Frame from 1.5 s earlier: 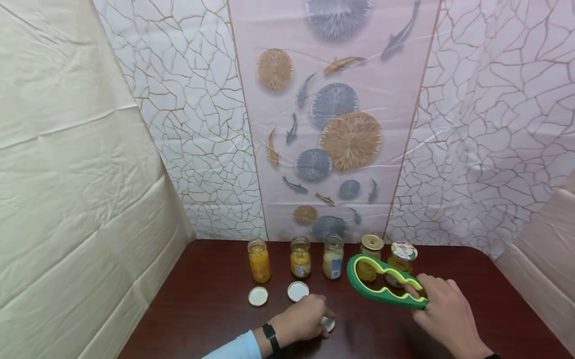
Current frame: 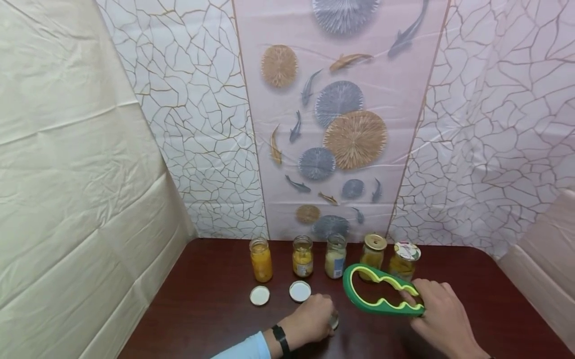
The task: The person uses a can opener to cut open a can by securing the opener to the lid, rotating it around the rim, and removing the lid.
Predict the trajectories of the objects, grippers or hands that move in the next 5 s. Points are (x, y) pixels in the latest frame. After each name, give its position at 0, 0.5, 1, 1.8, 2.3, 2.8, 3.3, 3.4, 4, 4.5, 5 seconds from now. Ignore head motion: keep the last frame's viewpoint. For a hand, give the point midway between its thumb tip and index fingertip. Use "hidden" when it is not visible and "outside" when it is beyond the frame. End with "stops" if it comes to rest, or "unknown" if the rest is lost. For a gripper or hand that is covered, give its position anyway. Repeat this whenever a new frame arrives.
green jar opener: (383, 290) (382, 295) (385, 299) (382, 299) (388, 293) (387, 293) (393, 288) (393, 287) (402, 285) (413, 289) (403, 287)
small white lid: (334, 321) (335, 313) (333, 296) (333, 295) (334, 295) (329, 293) stops
left hand: (340, 327) (342, 315) (342, 300) (342, 297) (343, 294) (344, 292) (336, 301) (337, 302) (358, 284) (375, 257) (377, 258)
right hand: (411, 294) (412, 297) (414, 302) (411, 296) (421, 302) (423, 304) (430, 306) (431, 306) (440, 308) (451, 313) (440, 309)

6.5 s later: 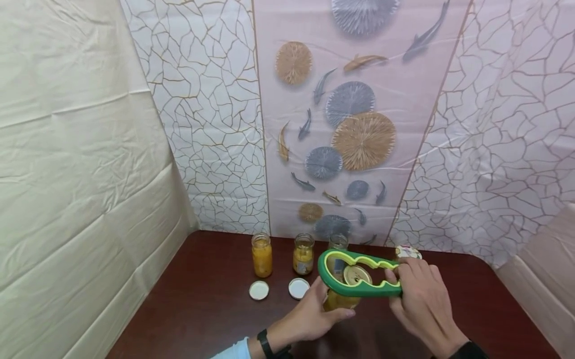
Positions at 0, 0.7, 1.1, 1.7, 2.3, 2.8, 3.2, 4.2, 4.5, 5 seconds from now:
green jar opener: (359, 274) (351, 277) (351, 280) (344, 283) (343, 282) (343, 288) (344, 299) (357, 293) (362, 295) (364, 299)
gold lid with white underside: (357, 276) (355, 277) (356, 279) (349, 284) (349, 284) (350, 289) (352, 294) (366, 291) (369, 295) (371, 297)
glass jar of yellow-green food: (341, 298) (339, 299) (340, 303) (333, 305) (334, 305) (338, 312) (339, 320) (342, 312) (345, 304) (365, 274)
left hand: (354, 288) (354, 288) (353, 289) (346, 295) (347, 294) (346, 303) (345, 307) (351, 305) (355, 299) (372, 282)
right hand: (397, 275) (393, 281) (396, 286) (392, 297) (387, 290) (384, 288) (376, 286) (389, 285) (392, 287) (397, 290)

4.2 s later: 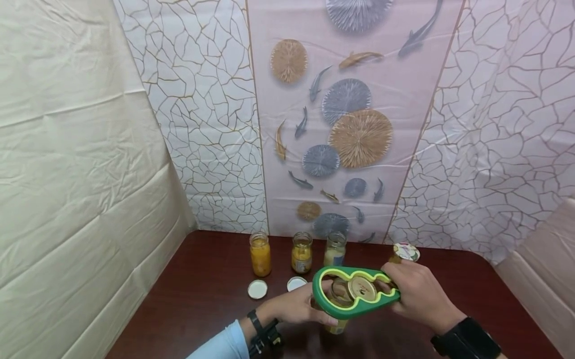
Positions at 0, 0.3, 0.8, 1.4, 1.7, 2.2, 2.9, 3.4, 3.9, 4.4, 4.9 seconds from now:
green jar opener: (355, 291) (360, 293) (362, 297) (360, 297) (360, 295) (363, 295) (366, 297) (366, 295) (364, 298) (359, 302) (347, 308)
gold lid with white underside: (362, 289) (366, 292) (368, 295) (366, 296) (366, 294) (369, 294) (373, 297) (372, 295) (370, 299) (365, 303) (354, 307)
glass jar of yellow-green food: (339, 310) (341, 302) (362, 272) (362, 261) stops
left hand: (349, 303) (353, 297) (370, 280) (371, 261) (373, 256) (373, 256) (365, 259) (356, 292) (328, 308) (334, 304) (355, 296)
right hand: (386, 282) (389, 285) (394, 288) (392, 290) (393, 290) (396, 289) (400, 292) (398, 291) (396, 296) (388, 297) (381, 303)

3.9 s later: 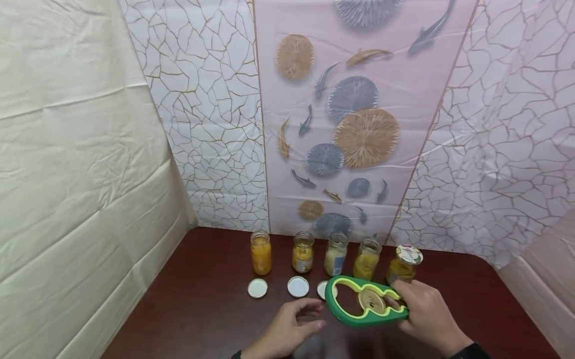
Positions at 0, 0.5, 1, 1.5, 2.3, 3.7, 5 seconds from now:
green jar opener: (367, 301) (362, 305) (349, 310) (350, 310) (369, 292) (368, 297) (378, 288)
gold lid with white underside: (372, 302) (367, 306) (356, 309) (357, 308) (325, 299) (361, 333) hidden
left hand: (329, 310) (336, 306) (358, 299) (362, 294) (335, 289) (367, 336) (375, 301)
right hand: (399, 299) (391, 301) (383, 306) (378, 301) (395, 291) (397, 294) (406, 294)

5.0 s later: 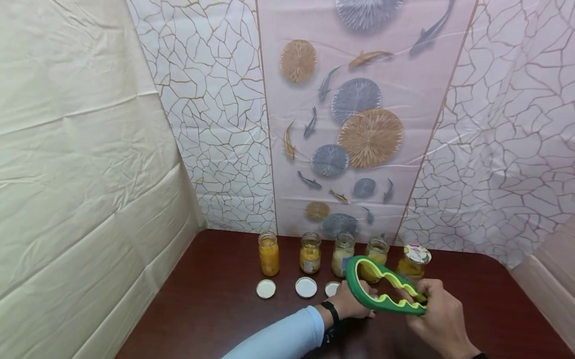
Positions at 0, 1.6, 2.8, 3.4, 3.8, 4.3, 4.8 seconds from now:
green jar opener: (385, 287) (408, 286) (495, 297) (492, 293) (474, 288) (432, 280) (367, 279)
white patterned lid: (417, 254) (417, 254) (417, 252) (412, 265) (372, 294) (363, 296) (368, 284)
glass jar of dark yellow food: (411, 270) (411, 270) (414, 266) (406, 279) (363, 313) (351, 312) (355, 300)
left hand: (383, 301) (368, 327) (419, 257) (416, 269) (375, 294) (362, 296) (375, 285)
right hand: (413, 292) (439, 305) (539, 334) (529, 334) (514, 326) (463, 298) (409, 282)

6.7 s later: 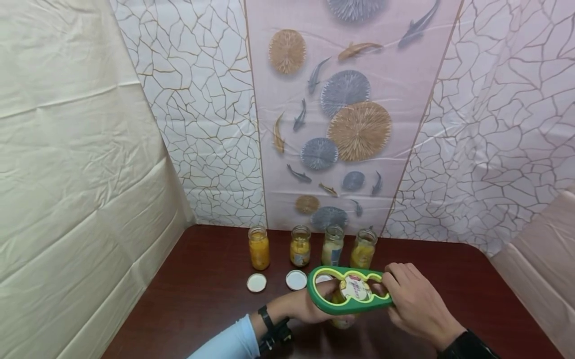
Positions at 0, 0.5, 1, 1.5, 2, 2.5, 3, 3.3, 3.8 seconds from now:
green jar opener: (349, 290) (352, 293) (369, 284) (384, 283) (397, 290) (394, 301) (404, 311) stops
white patterned lid: (356, 289) (358, 291) (375, 285) (390, 285) (402, 291) (400, 302) (410, 313) (411, 316) (413, 311)
glass jar of dark yellow food: (342, 315) (346, 318) (338, 312) (333, 311) (355, 301) (390, 275) (395, 271) (397, 270) (398, 262)
left hand: (360, 297) (362, 300) (351, 302) (344, 305) (367, 296) (394, 279) (406, 272) (407, 270) (406, 259)
right hand: (393, 289) (396, 292) (412, 290) (425, 291) (434, 301) (430, 311) (444, 326) (447, 333) (448, 327)

